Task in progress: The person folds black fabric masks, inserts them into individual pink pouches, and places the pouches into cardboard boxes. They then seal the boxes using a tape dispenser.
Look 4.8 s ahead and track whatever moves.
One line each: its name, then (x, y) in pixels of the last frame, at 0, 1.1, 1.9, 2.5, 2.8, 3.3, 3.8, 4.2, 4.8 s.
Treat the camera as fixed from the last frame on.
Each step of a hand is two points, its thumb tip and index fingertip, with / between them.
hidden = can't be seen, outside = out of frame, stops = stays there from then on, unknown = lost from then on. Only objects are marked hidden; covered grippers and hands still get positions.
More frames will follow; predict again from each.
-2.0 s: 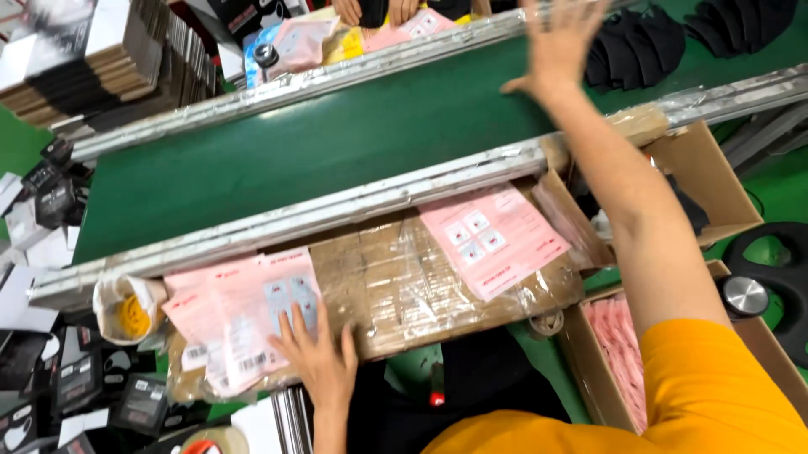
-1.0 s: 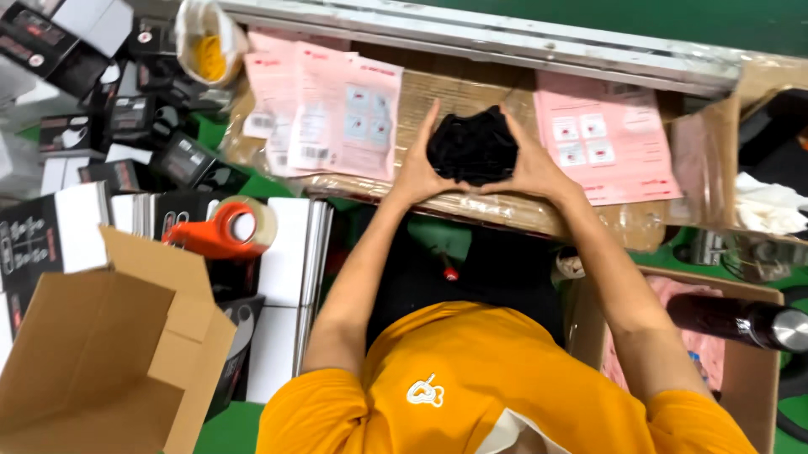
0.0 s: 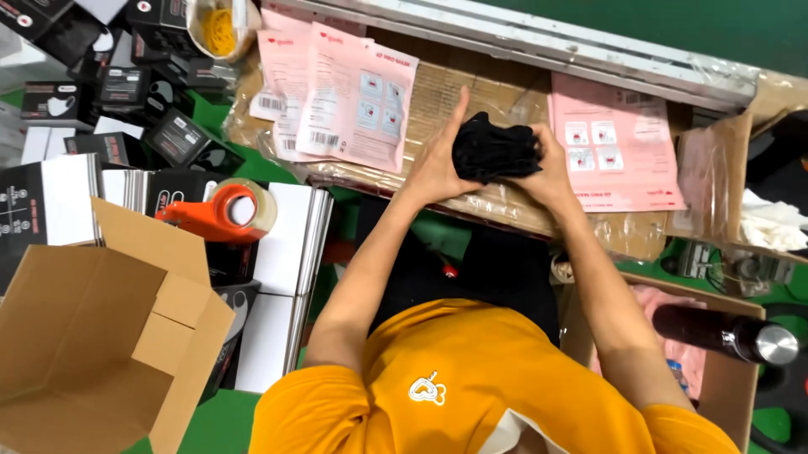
stack of black masks: (496, 150) (508, 136) (589, 162) (715, 205) (710, 155) (648, 199) hidden hidden hidden
pink mask pouch: (614, 144) (614, 144) (614, 144) (612, 126) (651, 132) (615, 190) (599, 177) (590, 179) (502, 155)
left hand: (488, 185)/(467, 85) (489, 172)/(488, 116) (580, 161)/(589, 131) (626, 169)/(629, 168) (647, 134)/(657, 99) (634, 190)/(657, 102) (613, 170)/(618, 149) (606, 158)/(601, 149) (496, 102)/(499, 106)
right hand: (491, 169)/(511, 130) (540, 134)/(549, 112) (568, 188)/(589, 151) (686, 217)/(729, 195) (672, 164)/(707, 147) (643, 222)/(641, 189) (646, 190)/(662, 145) (621, 164)/(637, 164) (553, 157)/(570, 154)

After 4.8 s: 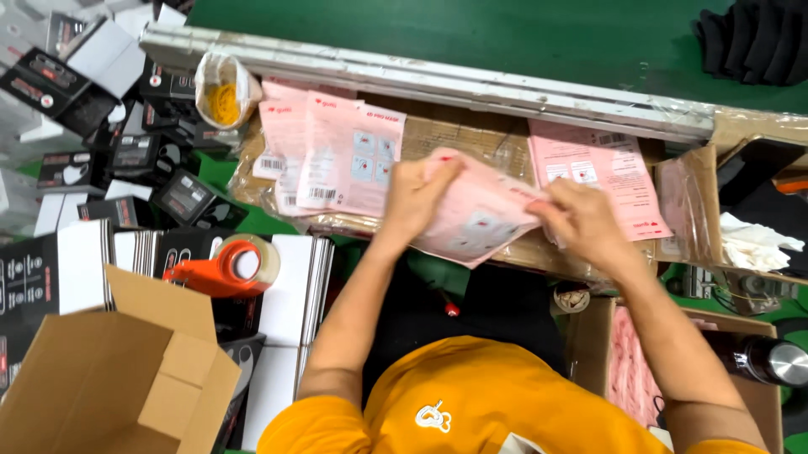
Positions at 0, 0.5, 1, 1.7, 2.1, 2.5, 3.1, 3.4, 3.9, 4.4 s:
stack of black masks: (755, 40) (755, 40) (664, 3) (475, 182) (485, 200) (479, 192) (518, 175) (573, 151) (489, 189) (568, 222)
pink mask pouch: (477, 209) (388, 149) (383, 164) stops
left hand: (465, 166)/(469, 167) (432, 185)/(425, 164) (491, 170)/(475, 122) (495, 231)/(434, 144) (490, 234)/(446, 147) (474, 195)/(431, 140) (473, 197)/(472, 159) (433, 174)/(445, 157) (484, 220)/(473, 173) (451, 212)/(444, 165)
right hand: (523, 209)/(538, 206) (497, 64)/outside (663, 7)/outside (476, 220)/(485, 172) (482, 211)/(493, 173) (486, 208)/(497, 180) (550, 173)/(558, 153) (600, 166)/(624, 136) (515, 189)/(526, 167) (578, 213)/(580, 175)

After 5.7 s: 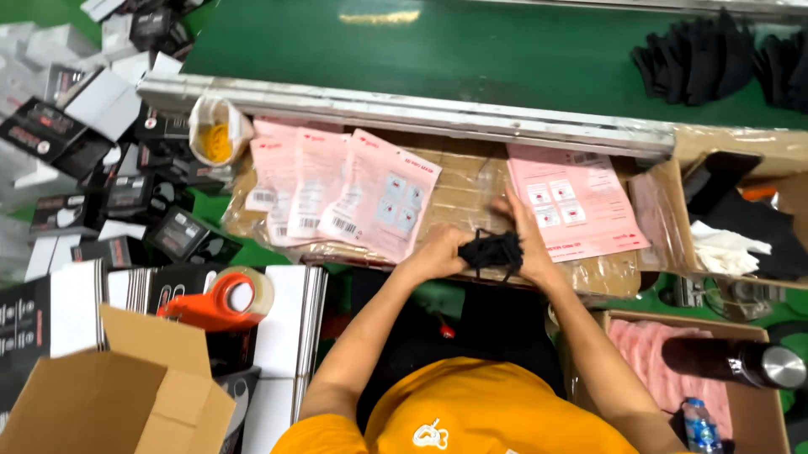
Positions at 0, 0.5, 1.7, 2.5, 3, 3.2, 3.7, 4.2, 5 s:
stack of black masks: (492, 252) (793, 276) (615, 242) hidden hidden hidden hidden hidden hidden
stack of black masks: (694, 61) (694, 61) (694, 61) (694, 61) (694, 61) (694, 61) (694, 61) (694, 61) (514, 193)
pink mask pouch: (574, 202) (616, 181) (614, 237) (555, 263) (527, 278) (520, 284) (500, 247) (436, 183) (415, 193)
left hand: (471, 260)/(478, 247) (603, 219)/(603, 212) (606, 253)/(603, 193) (557, 246)/(555, 238) (545, 267)/(544, 254) (540, 268)/(541, 257) (492, 223)/(496, 221) (454, 219)/(445, 194) (503, 229)/(485, 157)
right hand: (481, 250)/(505, 192) (740, 270)/(776, 261) (613, 255)/(610, 232) (573, 252)/(576, 243) (554, 268)/(565, 261) (547, 276)/(558, 262) (540, 252)/(557, 250) (516, 78)/outside (530, 215)/(543, 139)

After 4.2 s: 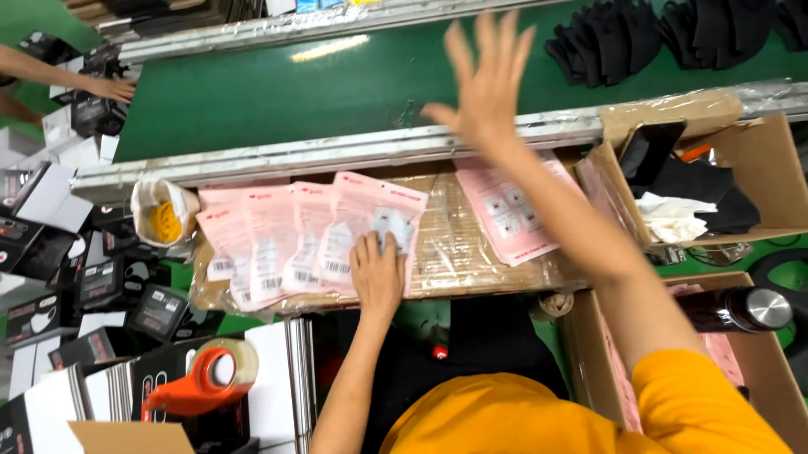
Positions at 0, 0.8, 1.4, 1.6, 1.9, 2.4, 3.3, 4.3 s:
stack of black masks: (603, 43) (449, 227) (444, 248) (441, 234) (582, 271) (432, 231) (634, 203) (569, 244)
pink mask pouch: (375, 230) (355, 239) stops
pink mask pouch: (511, 212) (511, 212) (511, 212) (511, 212) (511, 212) (511, 212) (498, 210) (533, 230)
left hand: (405, 256)/(390, 235) (448, 263)/(416, 195) (445, 269)/(403, 213) (437, 263)/(394, 214) (380, 269)/(386, 226) (442, 266)/(422, 231) (536, 223)/(533, 214) (559, 239)/(554, 200)
right hand: (431, 112)/(460, 32) (465, 250)/(461, 175) (452, 257)/(459, 235) (470, 243)/(474, 232) (497, 227)/(496, 207) (456, 241)/(469, 203) (582, 222)/(605, 201) (571, 253)/(565, 231)

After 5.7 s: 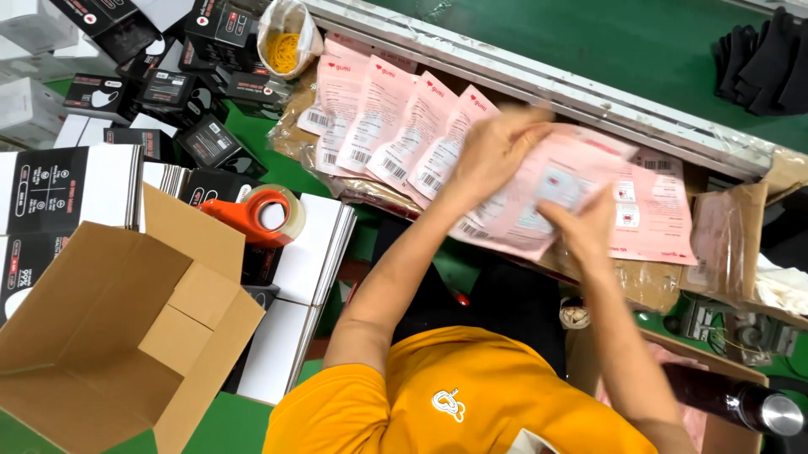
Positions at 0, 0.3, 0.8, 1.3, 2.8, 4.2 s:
pink mask pouch: (410, 129) (429, 104) (521, 130) (471, 129) hidden hidden
pink mask pouch: (452, 139) (458, 124) (528, 158) (498, 148) hidden hidden
pink mask pouch: (545, 189) (491, 159) (534, 182) (510, 172) (179, 341) hidden
pink mask pouch: (372, 113) (372, 113) (372, 113) (372, 113) (407, 131) (178, 330)
pink mask pouch: (331, 97) (331, 97) (331, 97) (331, 97) (336, 113) hidden
left hand: (543, 128)/(528, 108) (485, 141)/(407, 98) (493, 208)/(436, 102) (475, 214)/(375, 151) (405, 154)/(356, 135) (369, 341)/(312, 353)
right hand: (541, 202)/(591, 160) (495, 175)/(526, 156) (521, 196)/(540, 155) (480, 198)/(493, 141) (417, 157)/(436, 137) (324, 151)/(329, 99)

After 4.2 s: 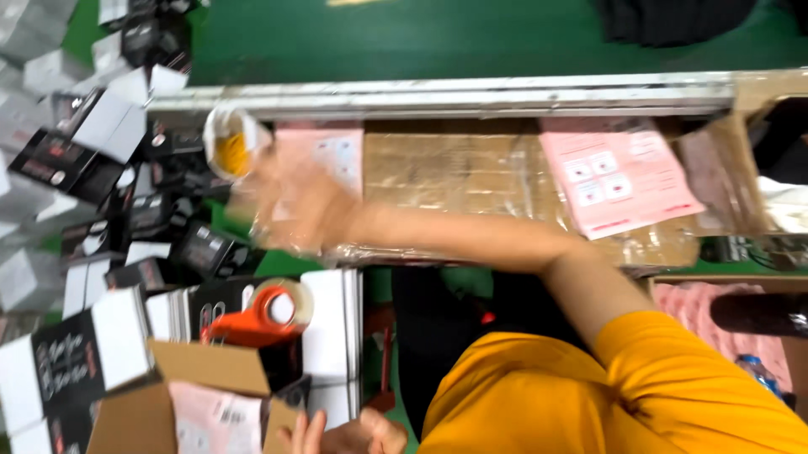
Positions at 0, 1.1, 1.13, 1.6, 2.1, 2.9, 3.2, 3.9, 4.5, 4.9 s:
stack of black masks: (673, 20) (489, 190) (487, 188) (515, 212) (787, 198) (674, 205) (611, 203) hidden hidden hidden
pink mask pouch: (616, 177) (616, 177) (616, 177) (616, 177) (593, 178) (611, 197) (552, 233) (504, 233) (502, 252) (464, 223)
left hand: (367, 397)/(310, 434) (491, 218)/(462, 154) (492, 218)/(465, 156) (516, 233)/(513, 175) (633, 223)/(630, 213) (645, 198)/(645, 150) (579, 198)/(574, 177) (511, 219)/(504, 193) (502, 225)/(501, 214) (448, 187)/(453, 182)
right hand: (264, 236)/(251, 188) (495, 219)/(503, 141) (494, 218)/(501, 146) (500, 233)/(520, 162) (734, 217)/(789, 201) (657, 221)/(671, 209) (617, 229)/(618, 197) (538, 218)/(522, 211) (520, 231)/(525, 219) (514, 207)/(520, 201)

